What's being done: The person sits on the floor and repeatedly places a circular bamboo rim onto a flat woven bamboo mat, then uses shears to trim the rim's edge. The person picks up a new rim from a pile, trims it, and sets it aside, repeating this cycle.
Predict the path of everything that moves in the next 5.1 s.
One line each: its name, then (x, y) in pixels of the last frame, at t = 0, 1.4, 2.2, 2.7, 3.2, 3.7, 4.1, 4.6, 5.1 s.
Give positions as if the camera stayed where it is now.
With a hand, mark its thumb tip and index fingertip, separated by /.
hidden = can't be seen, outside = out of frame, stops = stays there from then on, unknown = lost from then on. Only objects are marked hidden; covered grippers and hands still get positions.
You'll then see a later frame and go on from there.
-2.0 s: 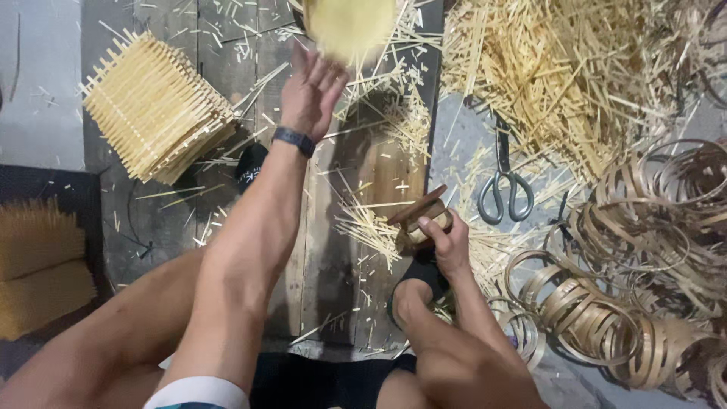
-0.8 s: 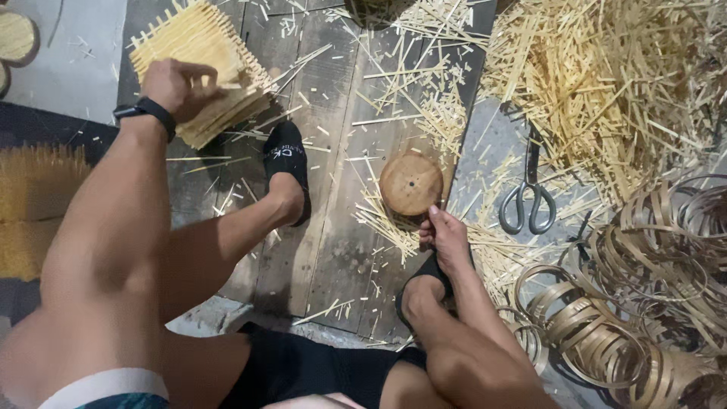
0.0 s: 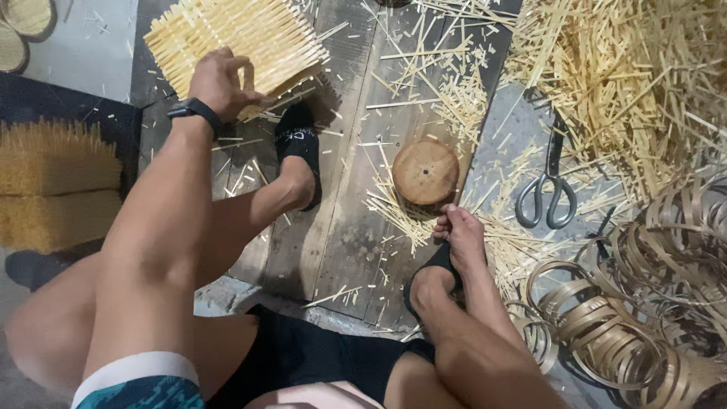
woven bamboo mat: (236, 43) (402, 105) (420, 170) (428, 169) stops
bunch of thin bamboo rings: (529, 339) (529, 339) (529, 339) (529, 339) (509, 343) (664, 339) (696, 304) hidden hidden
left hand: (268, 100)/(248, 69) (333, 105)/(334, 89) (385, 163)/(374, 144) (337, 129)/(316, 107) (295, 111)/(284, 98) (299, 110)/(289, 98) (296, 108)/(286, 90) (458, 148)/(466, 140) (479, 157)/(496, 169)
right hand: (452, 207)/(442, 212) (478, 196)/(466, 189) (447, 188)/(458, 180) (632, 387)/outside (444, 339)/(459, 334) (551, 315)/(557, 324) (637, 295)/(637, 286) (614, 282)/(599, 263) (481, 184)/(498, 164)

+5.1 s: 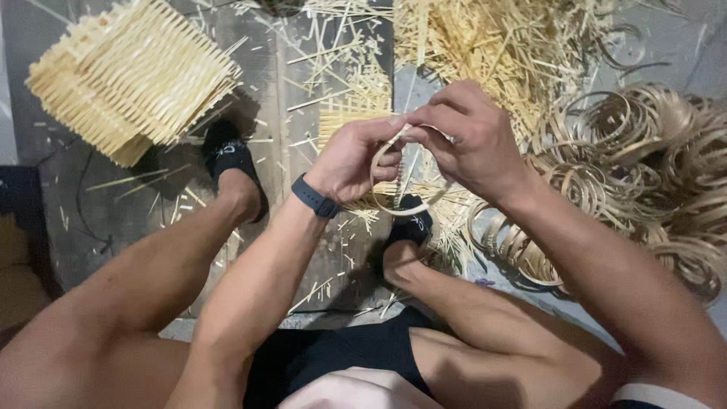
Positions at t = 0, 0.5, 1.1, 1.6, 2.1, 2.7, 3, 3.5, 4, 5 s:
woven bamboo mat: (350, 125) (350, 125) (350, 125) (350, 125) (350, 125) (350, 125) (350, 125) (350, 125) (350, 125) (364, 156)
circular bamboo rim: (407, 173) (394, 189) (383, 123) (368, 141) (363, 162) (352, 157) (354, 156) (359, 157) (361, 159) (355, 164)
left hand: (397, 121)/(414, 127) (360, 69)/(365, 138) (330, 69)/(342, 87) (341, 84)/(331, 106) (329, 143)/(325, 138) (324, 148)/(316, 142) (326, 148)/(320, 144) (332, 148)/(324, 142) (362, 130)/(361, 116) (363, 128)/(354, 134)
right hand: (405, 138)/(414, 116) (385, 133)/(396, 134) (439, 86)/(418, 108) (411, 108)/(407, 132) (390, 151)/(393, 146) (383, 151)/(387, 147) (384, 151)/(389, 147) (386, 152)/(389, 150) (357, 187)/(355, 201) (396, 139)/(398, 144)

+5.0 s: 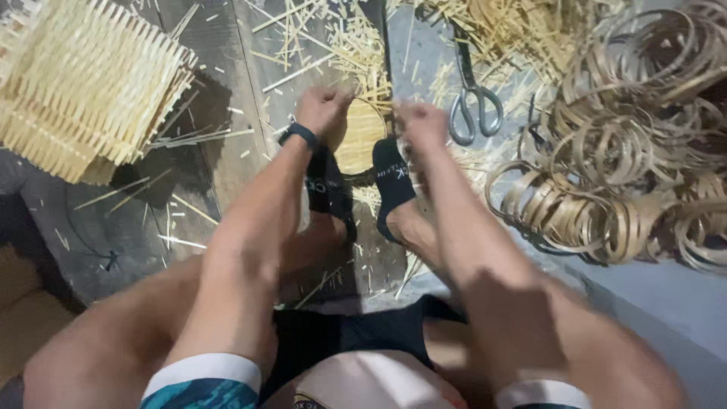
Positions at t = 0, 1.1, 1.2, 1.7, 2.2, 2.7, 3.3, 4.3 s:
large metal shears: (469, 89) (461, 122) (458, 133) (419, 138) (422, 128) (416, 128) stops
woven bamboo mat: (359, 134) (359, 115) (359, 122) (360, 124) (359, 126) stops
left hand: (357, 92)/(348, 100) (360, 148)/(360, 107) (360, 149)/(369, 110) (371, 156)/(349, 114) (357, 162)/(361, 113) (365, 158)/(349, 109) (350, 154)/(370, 123) (363, 166)/(374, 127)
right hand: (398, 99)/(401, 103) (450, 161)/(461, 144) (445, 169)/(458, 159) (435, 153)/(443, 140) (437, 144)/(448, 129) (432, 142)/(445, 127) (436, 144)/(441, 129) (431, 139)/(440, 121)

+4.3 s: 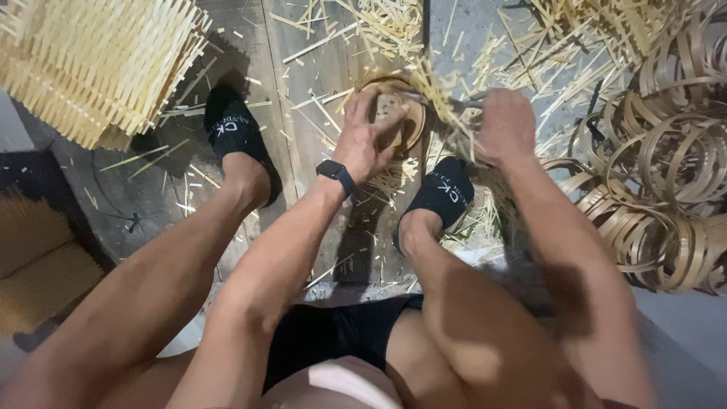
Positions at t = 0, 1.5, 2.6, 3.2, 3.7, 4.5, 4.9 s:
round wooden mold with block handle: (391, 115) (388, 125) (398, 134) (397, 125) (410, 133) (414, 128) (384, 118)
large metal shears: (452, 109) (458, 114) (516, 91) stops
woven bamboo mat: (386, 115) (385, 124) (397, 138) (394, 123) (392, 119) (402, 119) hidden
circular bamboo rim: (387, 115) (384, 124) (397, 138) (394, 123) (392, 119) (402, 119) hidden
left hand: (389, 149)/(404, 107) (396, 153)/(404, 116) (379, 101)/(377, 103) (377, 137)/(378, 129) (390, 96)/(391, 90) (387, 98)/(389, 113) (276, 59)/(250, 16)
right hand: (469, 124)/(482, 104) (477, 133)/(488, 125) (428, 129)/(430, 135) (429, 134)/(431, 134) (404, 144)/(406, 144) (430, 138)/(416, 118) (411, 122)/(406, 119)

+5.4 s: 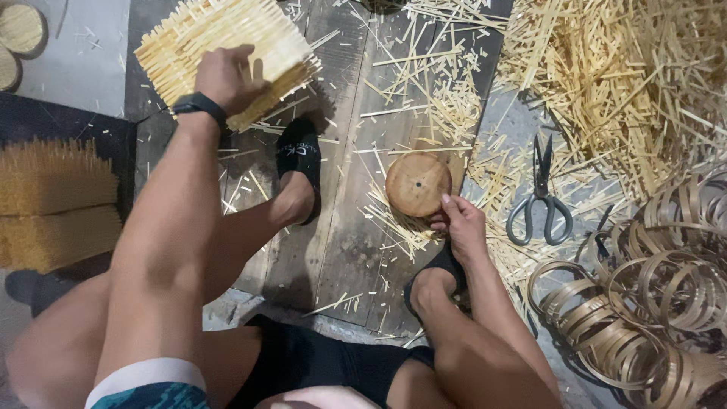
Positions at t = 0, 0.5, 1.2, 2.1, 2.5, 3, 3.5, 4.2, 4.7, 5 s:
woven bamboo mat: (236, 55) (424, 152) (406, 184) (418, 186) stops
circular bamboo rim: hidden hidden hidden hidden (468, 253) (462, 253) (456, 150) (434, 177) (420, 182) (419, 183)
left hand: (265, 74)/(253, 45) (386, 187)/(405, 174) (377, 181)/(374, 173) (493, 157)/(506, 154) (477, 159)/(477, 193) (452, 123)/(442, 188) (402, 99)/(431, 115) (416, 111)/(407, 125) (392, 159)/(392, 152) (387, 170)/(384, 161)
right hand: (446, 197)/(438, 200) (478, 189)/(461, 186) (443, 198)/(453, 190) (530, 244)/(537, 242) (477, 204)/(495, 193) (458, 198)/(458, 191) (514, 137)/(496, 144) (496, 152)/(483, 175) (456, 182)/(461, 179) (456, 188)/(459, 183)

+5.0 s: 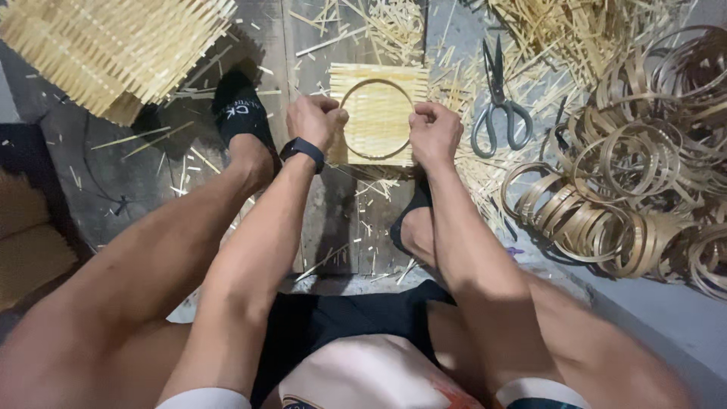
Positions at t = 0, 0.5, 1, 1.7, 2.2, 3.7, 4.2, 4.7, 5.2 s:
large metal shears: (498, 101) (498, 101) (498, 101) (498, 101) (498, 101) (491, 109) (457, 143) (446, 119) (437, 113)
woven bamboo mat: (377, 115) (377, 115) (377, 115) (377, 115) (377, 115) (389, 99) stops
left hand: (341, 112)/(335, 103) (342, 108)/(333, 100) (348, 109)/(341, 100) (378, 83)/(375, 77) (391, 77)/(382, 88) (397, 134)/(370, 87) (397, 139)/(374, 89) (400, 135)/(380, 95) (386, 139)/(383, 97)
right hand: (415, 114)/(417, 109) (410, 110)/(415, 107) (414, 106)/(420, 101) (394, 147)/(393, 156) (389, 149)/(387, 162) (482, 148)/(502, 127) (448, 166)/(469, 154) (455, 140)/(467, 127) (449, 141)/(464, 126)

